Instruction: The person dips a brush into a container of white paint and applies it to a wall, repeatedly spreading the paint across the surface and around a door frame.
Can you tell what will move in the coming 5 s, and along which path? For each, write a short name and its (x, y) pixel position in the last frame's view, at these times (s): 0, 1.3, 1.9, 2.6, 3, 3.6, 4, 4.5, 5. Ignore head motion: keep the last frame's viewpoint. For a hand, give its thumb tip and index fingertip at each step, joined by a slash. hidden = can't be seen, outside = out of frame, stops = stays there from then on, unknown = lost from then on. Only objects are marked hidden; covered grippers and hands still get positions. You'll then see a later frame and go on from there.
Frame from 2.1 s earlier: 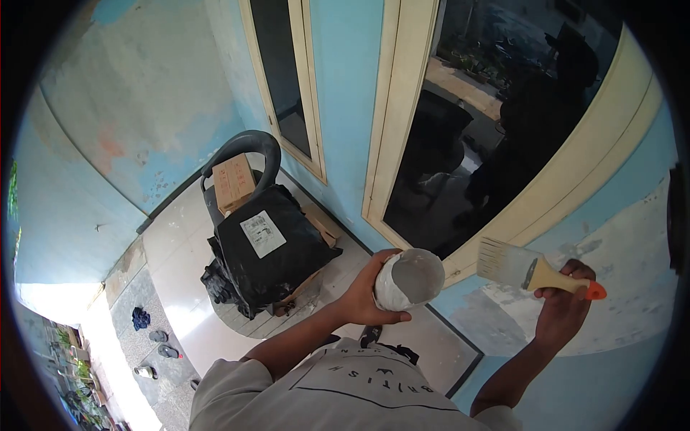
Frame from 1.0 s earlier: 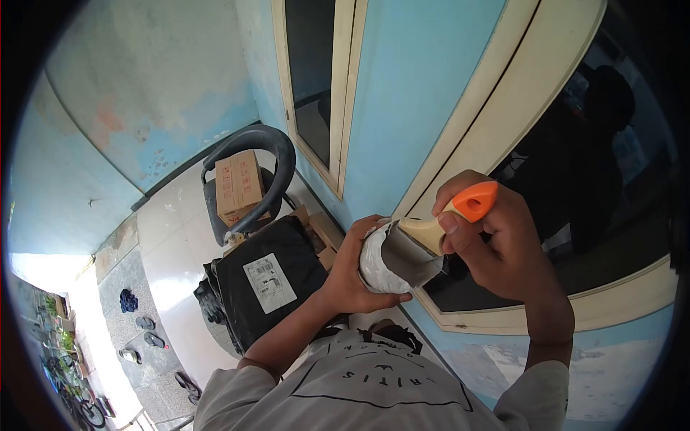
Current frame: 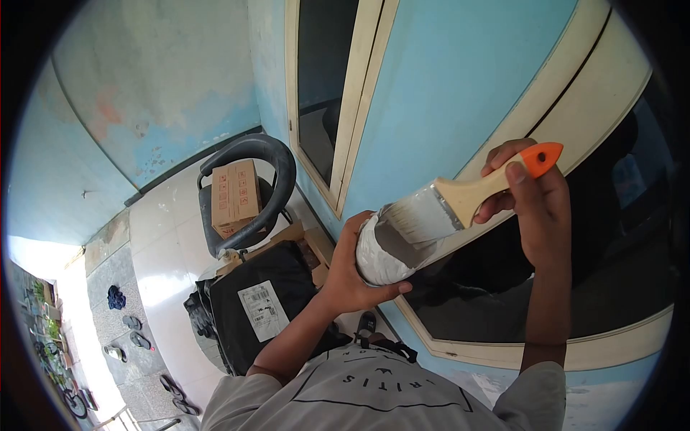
white plastic paint container: (389, 248) (395, 189) (399, 149) (401, 146) (422, 204) (433, 223) (433, 197) (434, 151) (437, 155)
paintbrush with orange-tipped wooden handle: (464, 199) (485, 115) (489, 79) (509, 77) (540, 148) (542, 182) (517, 163) outside hidden
left hand: (406, 287)/(376, 216) (413, 238)/(376, 166) (417, 200)/(383, 130) (426, 197)/(384, 120) (436, 251)/(402, 172) (444, 262)/(416, 194) (445, 237)/(414, 171) (451, 192)/(415, 138) (455, 197)/(420, 139)
right hand: (517, 160)/(497, 166) (549, 89)/(527, 94) (539, 45)/(520, 61) (569, 36)/(546, 46) (583, 120)/(565, 114) (578, 165)/(569, 154) (554, 141)/(544, 136) unknown

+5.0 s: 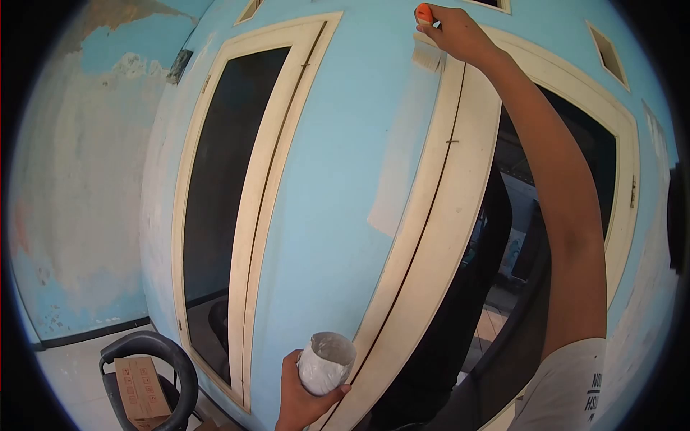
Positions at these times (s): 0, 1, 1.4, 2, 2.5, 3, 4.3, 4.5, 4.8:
white plastic paint container: (326, 363) (316, 368) (314, 372) (323, 377) (322, 372) (322, 374) (315, 372) stops
paintbrush with orange-tipped wooden handle: (427, 38) (409, 85) (424, 67) (426, 59) (381, 215) (436, 27) (398, 194) (370, 315) (413, 149)
left hand: (350, 386)/(309, 354) (337, 389)/(297, 358) (334, 391)/(294, 362) (346, 397)/(304, 366) (345, 392)/(303, 363) (344, 393)/(302, 364) (337, 389)/(299, 365) stops
right hand: (421, 21)/(429, 23) (406, 77)/(408, 69) (426, 66)/(420, 56) (424, 49)/(426, 40) (385, 226)/(380, 216) (432, 28)/(431, 19) (403, 210)/(392, 202) (378, 317)/(368, 309) (420, 153)/(411, 143)

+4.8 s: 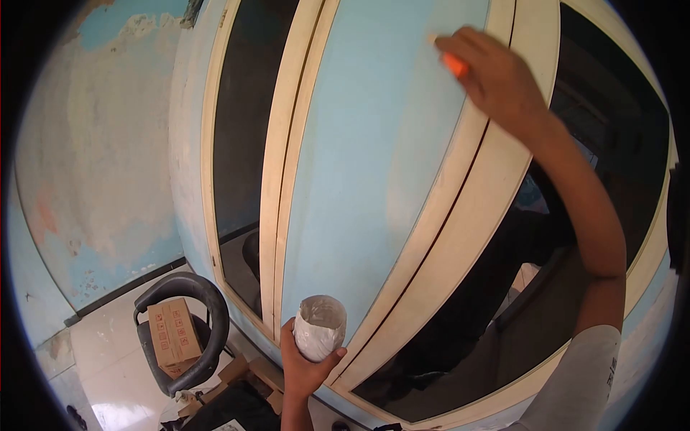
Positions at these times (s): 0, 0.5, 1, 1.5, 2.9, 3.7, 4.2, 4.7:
white plastic paint container: (320, 328) (318, 329) (319, 330) (322, 329) (369, 350) (379, 352) (370, 336) (339, 351)
paintbrush with orange-tipped wooden handle: (446, 55) (373, 284) (406, 175) (429, 117) (440, 302) (414, 314) (432, 289) (408, 195)
left hand: (344, 350)/(303, 320) (345, 347)/(299, 321) (349, 348)/(300, 322) (353, 348)/(302, 322) (393, 376)/(346, 327) (401, 379)/(353, 329) (399, 363)/(346, 317) (366, 374)/(315, 338)
right hand: (457, 62)/(442, 46) (378, 284)/(370, 276) (406, 195)/(397, 187) (429, 125)/(426, 111) (459, 286)/(457, 277) (422, 317)/(418, 304) (450, 278)/(446, 269) (412, 202)/(411, 192)

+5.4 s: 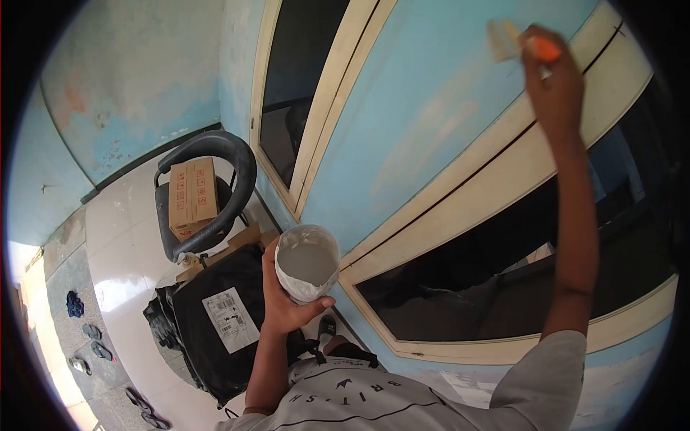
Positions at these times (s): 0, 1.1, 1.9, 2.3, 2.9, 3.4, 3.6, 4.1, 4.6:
white plastic paint container: (307, 263) (312, 274) (290, 282) (273, 292) (269, 292) (262, 289) (269, 288) (281, 283) (272, 293)
paintbrush with orange-tipped wooden handle: (520, 42) (467, 85) outside (380, 124) (374, 203) (569, 55) (407, 185) (567, 11) (363, 222)
left hand: (334, 302)/(286, 239) (338, 315)/(289, 248) (321, 323)/(267, 256) (307, 331)/(253, 266) (304, 332)/(246, 265) (296, 329)/(239, 265) (301, 328)/(245, 263) (313, 322)/(256, 258) (303, 331)/(250, 274)
right hand: (527, 44)/(526, 35) (458, 109)/(449, 95) (481, 3)/outside (382, 134)/(383, 128) (376, 211)/(374, 205) (570, 68)/(570, 53) (402, 202)/(399, 189) (570, 11)/outside (363, 225)/(364, 221)

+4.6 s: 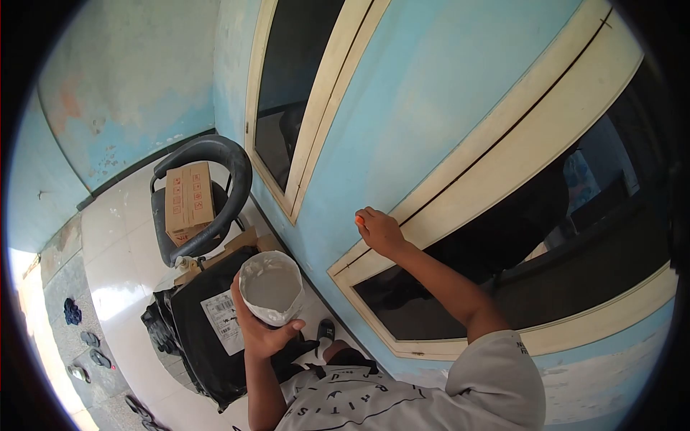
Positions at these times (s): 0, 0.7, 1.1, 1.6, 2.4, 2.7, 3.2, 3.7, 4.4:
white plastic paint container: (272, 288) (277, 288) (266, 278) (280, 285) (264, 307) (269, 297) (280, 311) (279, 365) outside
paintbrush with orange-tipped wooden handle: (359, 220) (387, 216) (513, 125) (369, 211) (333, 239) (466, 76) (337, 207) (370, 306) (381, 400)
left hand: (304, 324)/(249, 270) (308, 324)/(254, 267) (297, 316)/(244, 262) (310, 320)/(257, 265) (293, 337)/(240, 289) (300, 332)/(246, 276) (310, 346)/(253, 289) (313, 392)/(249, 346) outside
right hand: (359, 223)/(360, 219) (384, 214)/(387, 208) (520, 124)/(523, 118) (367, 214)/(371, 213) (333, 241)/(334, 237) (467, 74)/(470, 57) (336, 209)/(339, 208) (375, 301)/(375, 300) (405, 390)/(398, 384)

